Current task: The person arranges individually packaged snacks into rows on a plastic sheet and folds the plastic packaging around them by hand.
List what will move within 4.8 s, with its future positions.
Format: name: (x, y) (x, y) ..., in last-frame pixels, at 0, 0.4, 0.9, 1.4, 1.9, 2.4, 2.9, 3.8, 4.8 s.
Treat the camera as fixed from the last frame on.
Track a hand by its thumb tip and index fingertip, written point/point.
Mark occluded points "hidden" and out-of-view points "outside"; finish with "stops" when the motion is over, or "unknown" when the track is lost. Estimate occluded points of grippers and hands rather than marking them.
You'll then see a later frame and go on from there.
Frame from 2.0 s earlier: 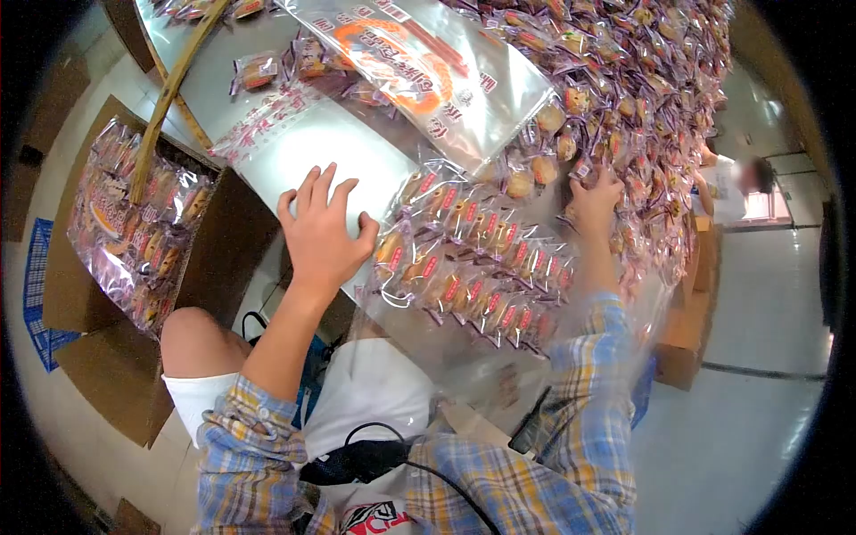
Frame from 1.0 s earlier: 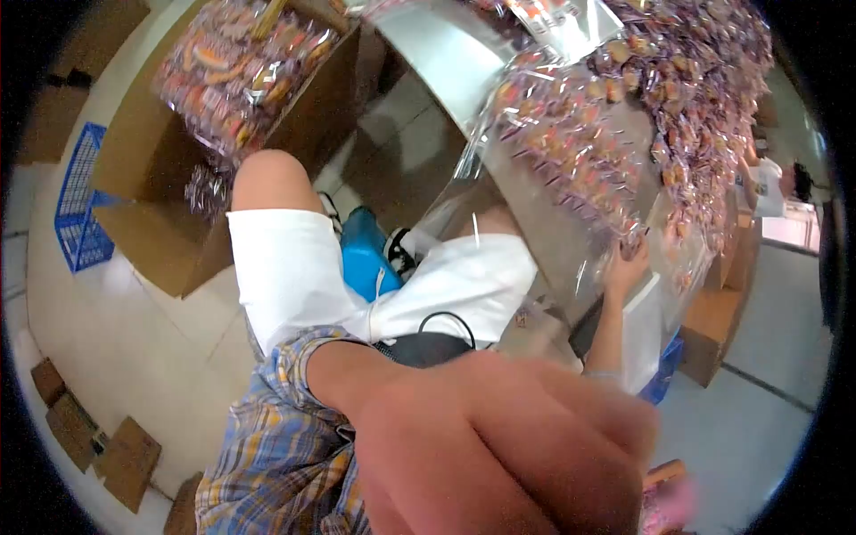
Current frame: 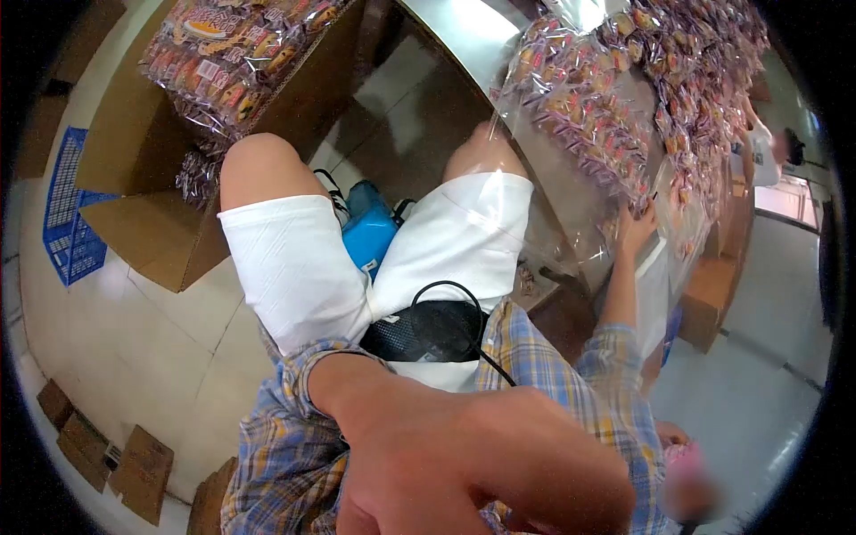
clear plastic bag with rows of snacks: (575, 131) (575, 131) (575, 131) (575, 131) (575, 131) (575, 131) (579, 119) (597, 131) (596, 133)
purple-edged wrapped cake: hidden hidden hidden hidden hidden hidden (593, 304) (609, 233) (585, 219)
purple-edged wrapped cake: (639, 201) (640, 204) (641, 202) (643, 213) (649, 234) (680, 265) (629, 258) (644, 214) (589, 178)
wrapped cake with colorful sprinkles: hidden hidden hidden hidden hidden (695, 277) (625, 210) hidden hidden
left hand: outside outside outside/(571, 509) outside outside (438, 114)/(436, 41) (545, 169)/(562, 105) (530, 189)/(548, 150) (535, 179)/(544, 165)
right hand: (624, 198)/(650, 196) (623, 199)/(650, 198) (622, 198)/(651, 200) (623, 199)/(652, 211) (637, 217)/(657, 231) (691, 268)/(685, 255) (600, 272)/(625, 236) (601, 253)/(623, 216) (590, 233)/(587, 202)

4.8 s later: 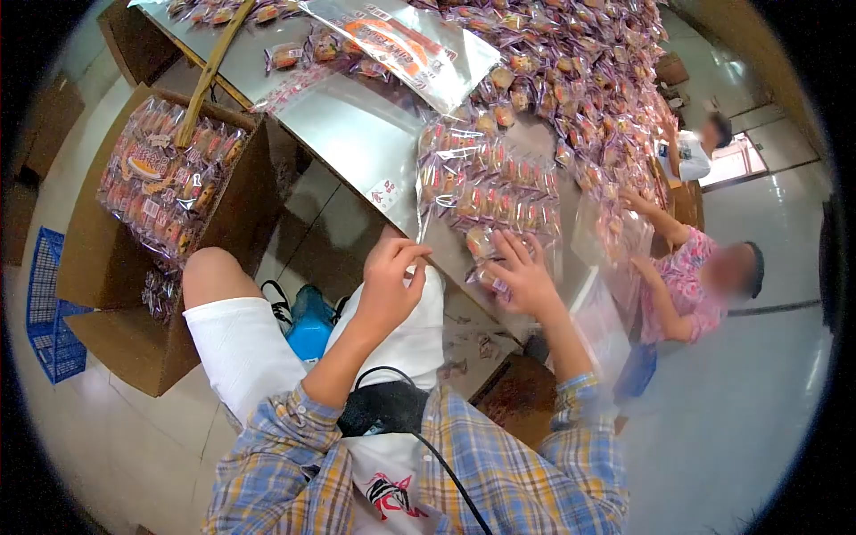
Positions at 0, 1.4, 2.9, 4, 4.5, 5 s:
purple-edged wrapped cake: (492, 281) (436, 259) (439, 263) (437, 246) stops
purple-edged wrapped cake: (481, 245) (502, 269) (502, 269) (502, 269) (502, 269) (515, 269)
left hand: (420, 265)/(424, 250) (412, 271)/(415, 250) (418, 278)/(420, 248) (415, 278)/(415, 268) (427, 279)/(433, 247) (431, 268)/(439, 242)
right hand: (502, 292)/(488, 265) (427, 289)/(436, 256) (421, 281)/(445, 245) (431, 268)/(445, 237) (430, 278)/(443, 236) (500, 277)/(521, 255)

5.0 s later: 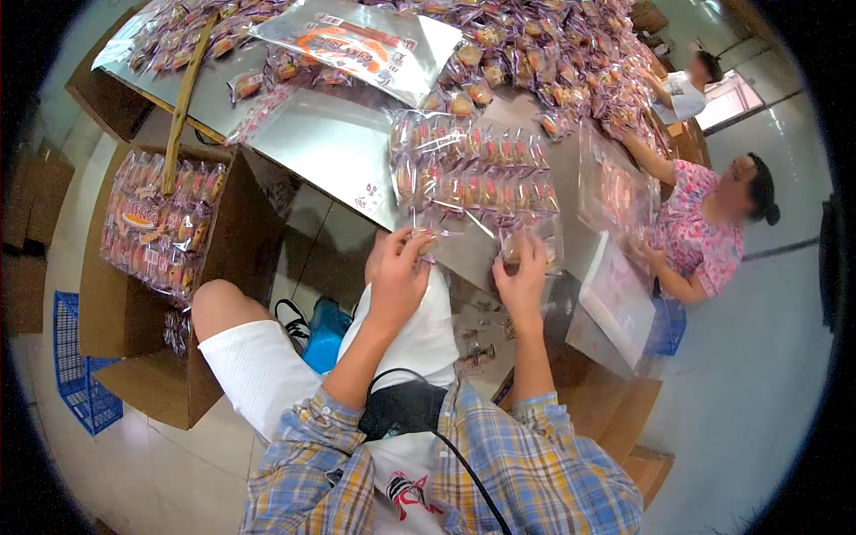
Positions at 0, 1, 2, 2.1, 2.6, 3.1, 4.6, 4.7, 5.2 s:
purple-edged wrapped cake: (421, 238) (422, 243) (423, 240) (419, 242) (402, 223) stops
purple-edged wrapped cake: (514, 250) (457, 245) (469, 252) (449, 251) (424, 225) (431, 228) (424, 222) stops
purple-edged wrapped cake: (516, 227) (516, 227) (516, 227) (516, 227) (516, 227) (477, 238) (455, 241) (449, 237) (444, 226)
left hand: (425, 264)/(427, 237) (430, 265)/(424, 244) (425, 270)/(423, 244) (428, 270)/(424, 244) (403, 252)/(389, 228) (447, 288)/(455, 255) (437, 289)/(427, 248) (440, 290)/(431, 248) (441, 270)/(453, 236)
right hand: (500, 260)/(518, 234) (464, 262)/(474, 230) (454, 275)/(471, 240) (443, 272)/(465, 240) (427, 251)/(443, 214) (458, 263)/(466, 224) (458, 264)/(466, 247) (448, 263)/(459, 243) (452, 267)/(460, 234)

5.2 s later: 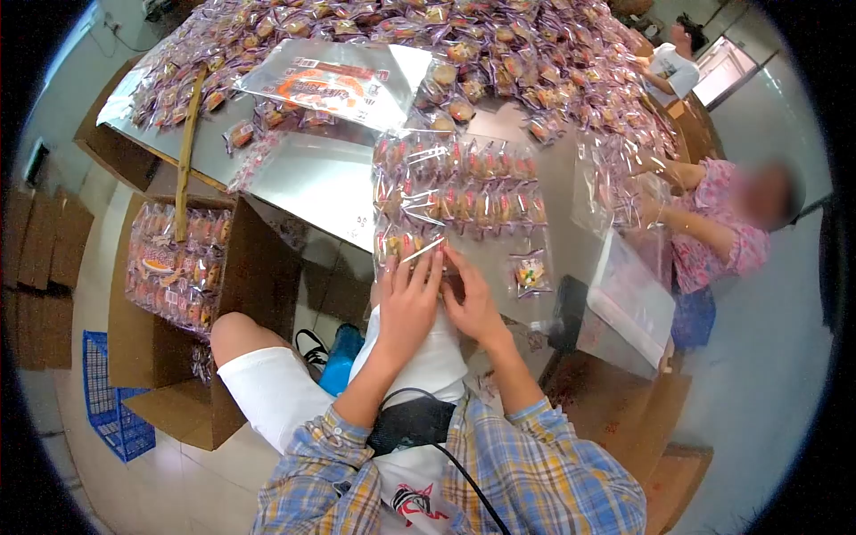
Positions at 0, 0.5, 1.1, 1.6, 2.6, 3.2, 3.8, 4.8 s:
clear plastic bag with rows of snacks: (457, 201) (457, 205) (456, 203) (461, 202) (466, 203) (456, 199) (429, 193) (428, 192)
wrapped cake with colorful sprinkles: (530, 273) (512, 273) (462, 253) (455, 249) stops
handful of purple-edged wrapped cakes: hidden hidden hidden hidden hidden (534, 117) (442, 109) (427, 116)
left hand: (433, 290)/(438, 256) (434, 293)/(437, 254) (434, 297)/(434, 263) (413, 265)/(419, 238) (446, 267)/(454, 236) (447, 271)/(448, 239) (442, 268)/(450, 239) (445, 266)/(456, 237)
right hand: (443, 286)/(445, 253) (504, 275)/(512, 258) (453, 270)/(465, 242) (447, 269)/(458, 234) (566, 193)/(571, 185) (519, 127)/(529, 106) (418, 130)/(446, 98) (419, 134)/(429, 122)

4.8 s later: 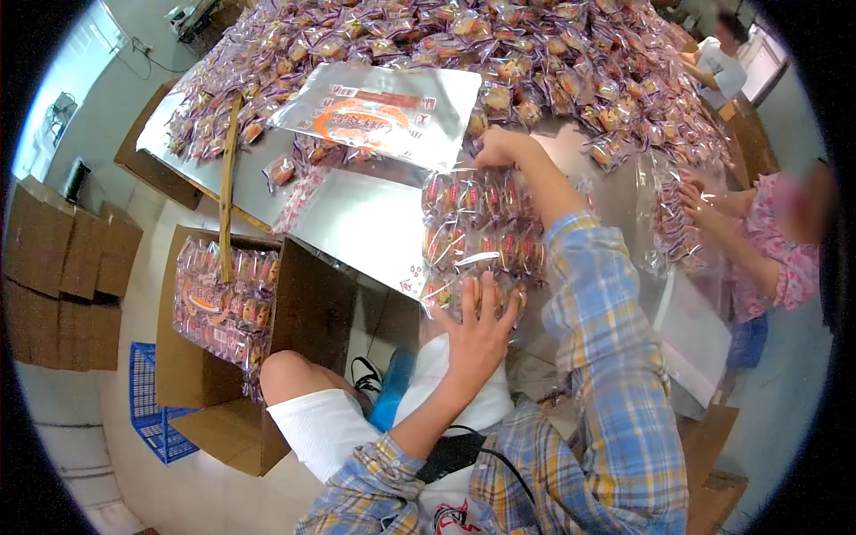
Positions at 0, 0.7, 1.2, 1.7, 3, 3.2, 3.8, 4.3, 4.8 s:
clear plastic bag with rows of snacks: (484, 241) (513, 245) (515, 252) stops
handful of purple-edged wrapped cakes: (481, 147) (600, 158) (597, 341) (543, 375) (559, 309) (558, 309) (555, 304) (556, 300) (556, 307)
wrapped cake with red label: hidden hidden hidden hidden (510, 341) (508, 343) (490, 386) (500, 378) (489, 376)
left hand: (501, 321)/(513, 293) (502, 323)/(512, 294) (502, 331)/(518, 299) (505, 328)/(525, 289) (519, 356)/(523, 331) (511, 356)/(514, 333) (496, 392)/(498, 379) (508, 389)/(510, 359) (503, 389)/(501, 357)
right hand: (473, 169)/(484, 153) (593, 173)/(602, 148) (584, 359)/(604, 294) (548, 383)/(546, 363) (549, 322)/(581, 290) (541, 321)/(571, 294) (546, 313)/(577, 285) (543, 313)/(573, 285) (525, 328)/(568, 293)

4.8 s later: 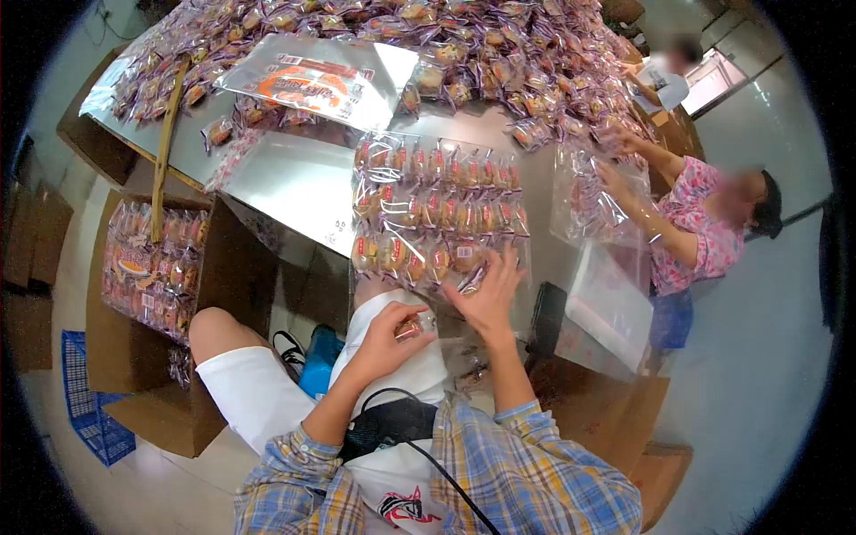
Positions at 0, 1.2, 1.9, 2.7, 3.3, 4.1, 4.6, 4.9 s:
handful of purple-edged wrapped cakes: (477, 261) (471, 266) (474, 270) (469, 281) (472, 281) (470, 269) (468, 264) (464, 279)
wrapped cake with red label: (416, 325) (430, 319) (438, 314) (443, 321) (440, 323) (428, 316) stops
left hand: (431, 338)/(427, 306) (445, 330)/(442, 304) (455, 324)/(439, 283) (456, 334)/(456, 288) (451, 329)/(457, 276) (447, 324)/(442, 279) (448, 327)/(448, 285) (448, 326)/(449, 288)
right hand: (448, 281)/(489, 248) (473, 270)/(501, 255) (469, 267)/(487, 263) (462, 310)/(466, 293) (466, 300)/(470, 290) (461, 286)/(494, 252) (461, 286)/(479, 252) (468, 281)/(480, 271)

